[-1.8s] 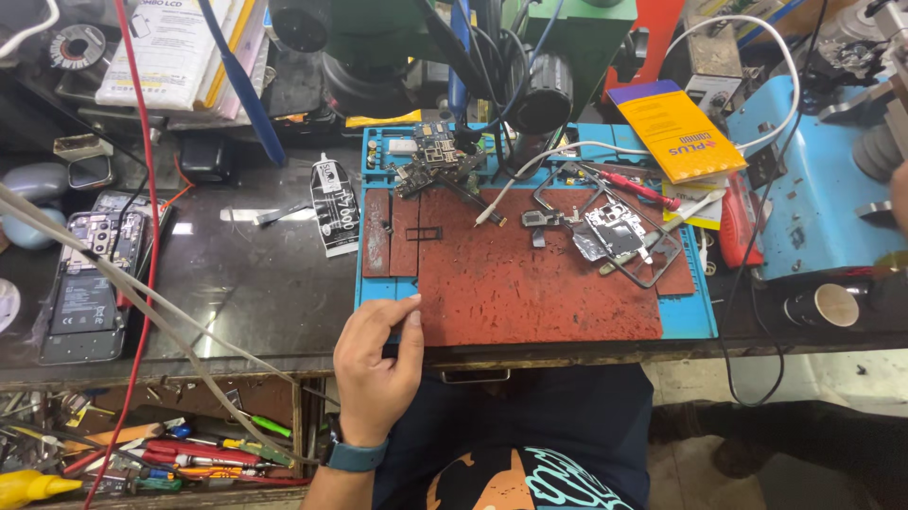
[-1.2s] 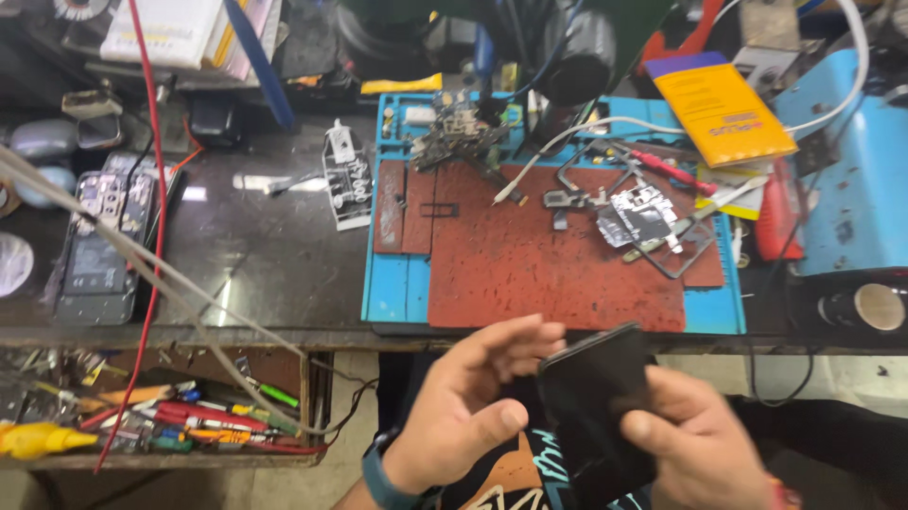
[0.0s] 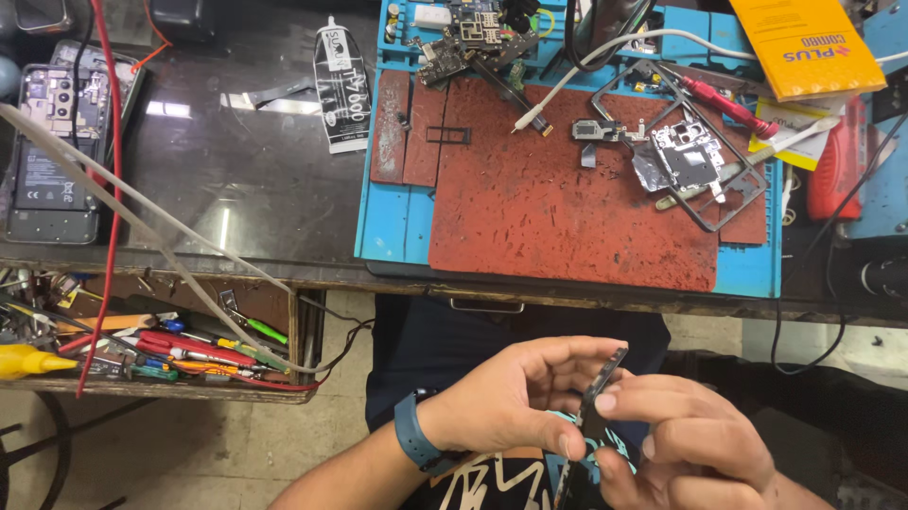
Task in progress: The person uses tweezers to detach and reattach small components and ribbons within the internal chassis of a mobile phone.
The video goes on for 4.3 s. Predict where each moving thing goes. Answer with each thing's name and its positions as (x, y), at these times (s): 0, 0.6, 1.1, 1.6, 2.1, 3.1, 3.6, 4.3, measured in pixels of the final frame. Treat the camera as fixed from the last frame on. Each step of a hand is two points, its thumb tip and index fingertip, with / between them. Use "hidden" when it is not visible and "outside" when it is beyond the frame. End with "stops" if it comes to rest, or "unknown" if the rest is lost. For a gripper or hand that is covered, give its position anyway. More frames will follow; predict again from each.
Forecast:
left hand: (572, 450)/(621, 349) (588, 446)/(619, 328) (604, 435)/(627, 336) (611, 415)/(628, 327) (608, 377)/(625, 331) (611, 419)/(628, 337) (600, 380)/(614, 323) (609, 382)/(609, 322)
right hand: (594, 453)/(678, 468) (605, 438)/(682, 458) (631, 430)/(696, 456) (636, 423)/(673, 440) (630, 484)/(631, 470) (635, 449)/(658, 438) (625, 504)/(639, 495) outside

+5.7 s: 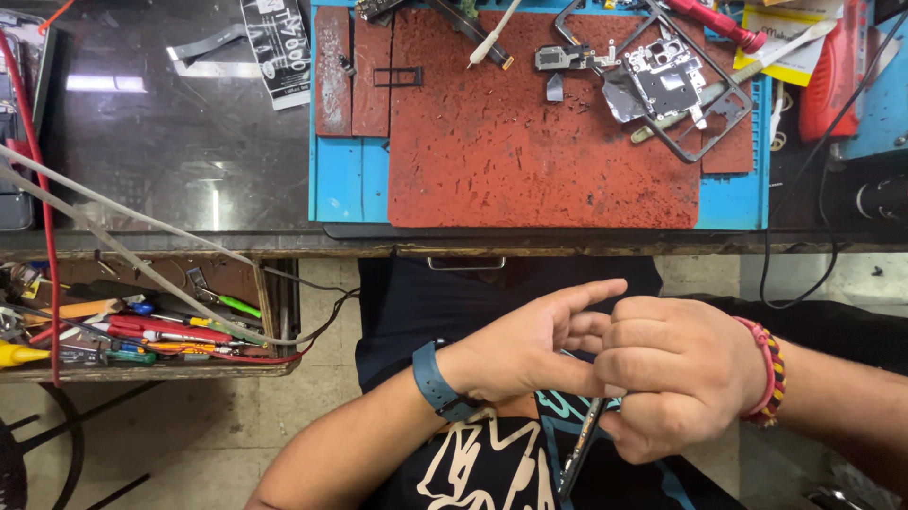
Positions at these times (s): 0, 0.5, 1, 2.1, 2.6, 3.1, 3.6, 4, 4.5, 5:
opened Vivo smartphone: (590, 418) (584, 419) (591, 383) (605, 340) (594, 391) (592, 378) (596, 357) stops
left hand: (602, 388)/(623, 288) (596, 389)/(627, 288) (588, 361)/(620, 274) (595, 349)/(538, 236) (540, 391)/(613, 287) (553, 383)/(604, 287) (560, 363)/(578, 271) (563, 349)/(570, 264) (566, 358)/(591, 304) (567, 367)/(600, 313)
right hand: (601, 403)/(617, 400) (589, 403)/(615, 381) (601, 420)/(617, 389) (623, 326)/(604, 288) (602, 376)/(559, 363) (598, 439)/(629, 314) (561, 412)/(623, 288) (579, 402)/(599, 280) (621, 366)/(581, 289) (638, 373)/(586, 300)

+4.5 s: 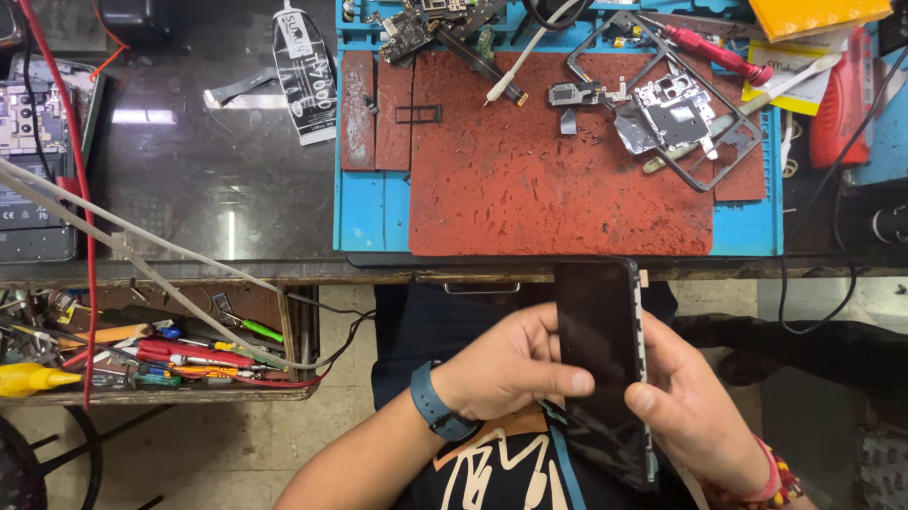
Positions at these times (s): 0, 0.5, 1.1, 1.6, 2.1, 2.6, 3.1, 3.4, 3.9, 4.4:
opened Vivo smartphone: (604, 371) (609, 374) (591, 363) (571, 382) (549, 394) stops
curved metal tweezers: (695, 24) (695, 24) (695, 24) (695, 24) (695, 24) (695, 24) (695, 24) (706, 3) (743, 34) (825, 107)
yellow PLUS Combo box: (821, 14) (821, 14) (821, 14) (821, 14) (821, 14) outside outside outside outside outside
left hand: (579, 380)/(604, 326) (579, 390)/(612, 336) (579, 377)/(599, 296) (540, 366)/(607, 324) (511, 338)/(592, 371) (515, 334)/(598, 370) (502, 321)/(592, 366) (504, 321)/(593, 366) (507, 320)/(596, 370) (508, 322)/(596, 374)
right hand: (634, 390)/(594, 310) (651, 397)/(599, 322) (560, 416)/(622, 293) (643, 377)/(654, 286) (673, 182)/(682, 147) (747, 18)/(743, 11) (743, 27)/outside (752, 12)/outside outside (813, 141)/(813, 136)

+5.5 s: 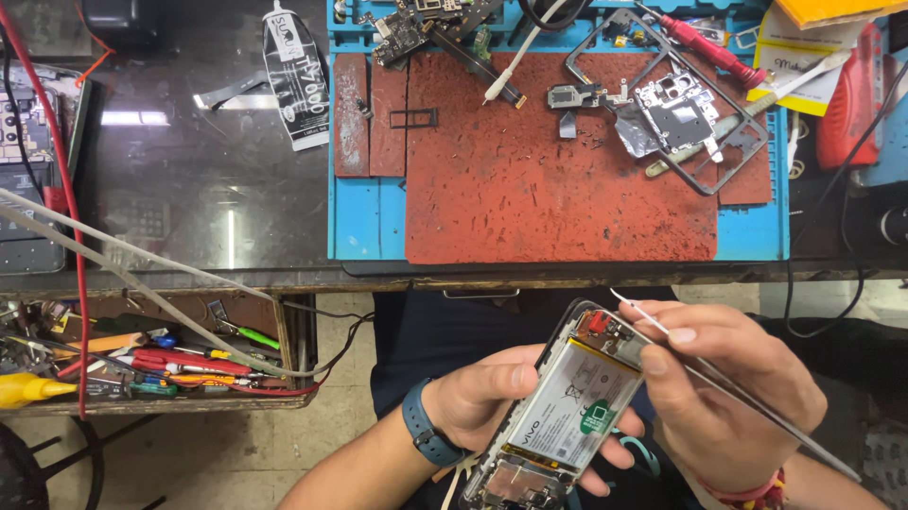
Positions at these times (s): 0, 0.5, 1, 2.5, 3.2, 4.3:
opened Vivo smartphone: (565, 414) (568, 419) (576, 434) (587, 449) (584, 451) (595, 461)
curved metal tweezers: (731, 385) (722, 389) (729, 408) (721, 433) (748, 399) (756, 361)
left hand: (523, 364)/(604, 382) (536, 379)/(606, 378) (547, 413)/(608, 392) (549, 424)/(619, 407) (554, 439)/(618, 410) (550, 436)/(614, 438)
right hand: (647, 343)/(679, 327) (637, 353)/(669, 341) (634, 378)/(668, 369) (652, 403)/(688, 392) (667, 390)/(681, 369) (682, 392)/(689, 378)

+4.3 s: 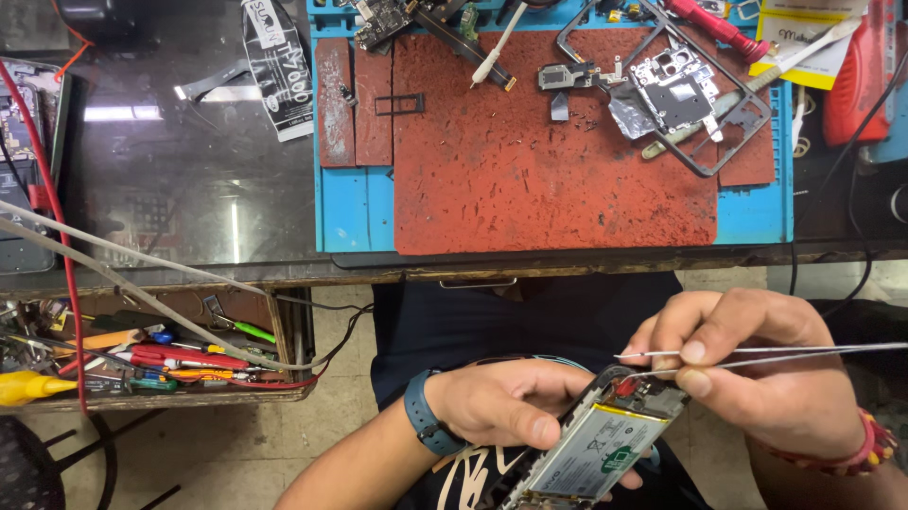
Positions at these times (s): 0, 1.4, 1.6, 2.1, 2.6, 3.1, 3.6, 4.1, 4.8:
opened Vivo smartphone: (596, 453) (590, 451) (587, 451) (595, 454) (597, 456) (604, 458) (613, 462) (567, 414) (575, 433)
curved metal tweezers: (763, 356) (728, 444) (714, 451) (758, 393) (760, 380) (766, 370) (773, 375) (769, 383) (744, 398)
left hand: (548, 429)/(616, 428) (555, 450)/(622, 415) (557, 448)/(621, 415) (561, 445)/(622, 416) (554, 449)/(623, 419) (566, 423)/(631, 421) (572, 438)/(632, 422) (527, 389)/(593, 341) (542, 409)/(597, 378)
right hand: (687, 383)/(693, 369) (658, 410)/(691, 395) (642, 424)/(663, 401) (675, 399)/(685, 384) (686, 388)/(695, 371) (696, 382)/(701, 370) (711, 398)/(712, 378) (747, 385)/(721, 335) (625, 392)/(672, 380)

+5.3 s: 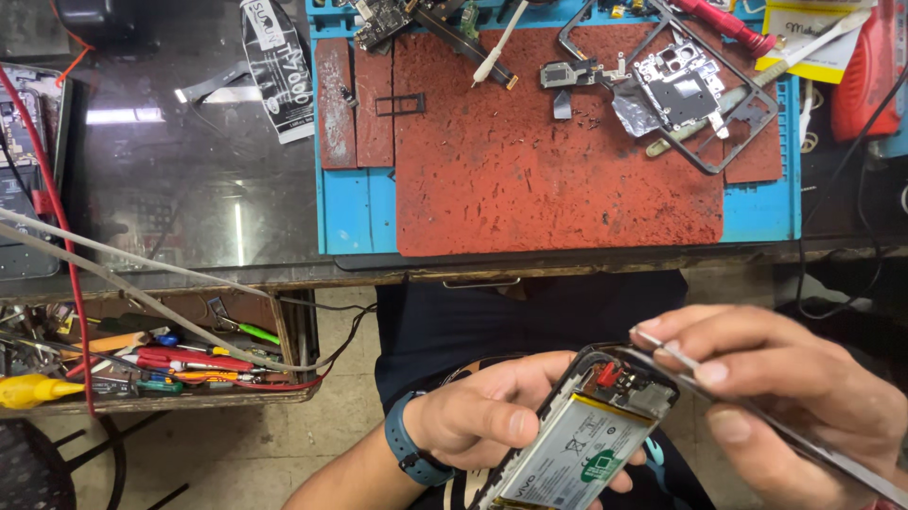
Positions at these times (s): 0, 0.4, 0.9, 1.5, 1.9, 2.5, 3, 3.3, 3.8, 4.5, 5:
opened Vivo smartphone: (579, 445) (581, 441) (580, 443) (585, 455) (595, 459) (592, 452) (591, 438) (595, 439) (613, 426) (585, 437) (599, 412)
curved metal tweezers: (759, 418) (747, 419) (738, 414) (752, 366) (758, 378) (791, 348) (746, 382) (751, 371) (768, 376) (762, 368) (752, 372)
left hand: (525, 417)/(606, 394) (533, 415)/(605, 386) (538, 434)/(600, 376) (543, 438)/(612, 392) (546, 422)/(618, 399) (555, 449)/(616, 382) (580, 448)/(602, 360) (586, 452)/(599, 358) (603, 480)/(610, 369) (547, 392)/(623, 389) (607, 461)/(604, 341)
right hand: (727, 399)/(709, 357) (688, 410)/(683, 381) (679, 413)/(681, 386) (716, 373)/(692, 359) (723, 386)/(696, 374) (867, 389)/(771, 333) (652, 413)/(681, 373) (668, 403)/(689, 380) (687, 416)/(724, 402) (685, 373)/(682, 342) (669, 393)/(683, 347)

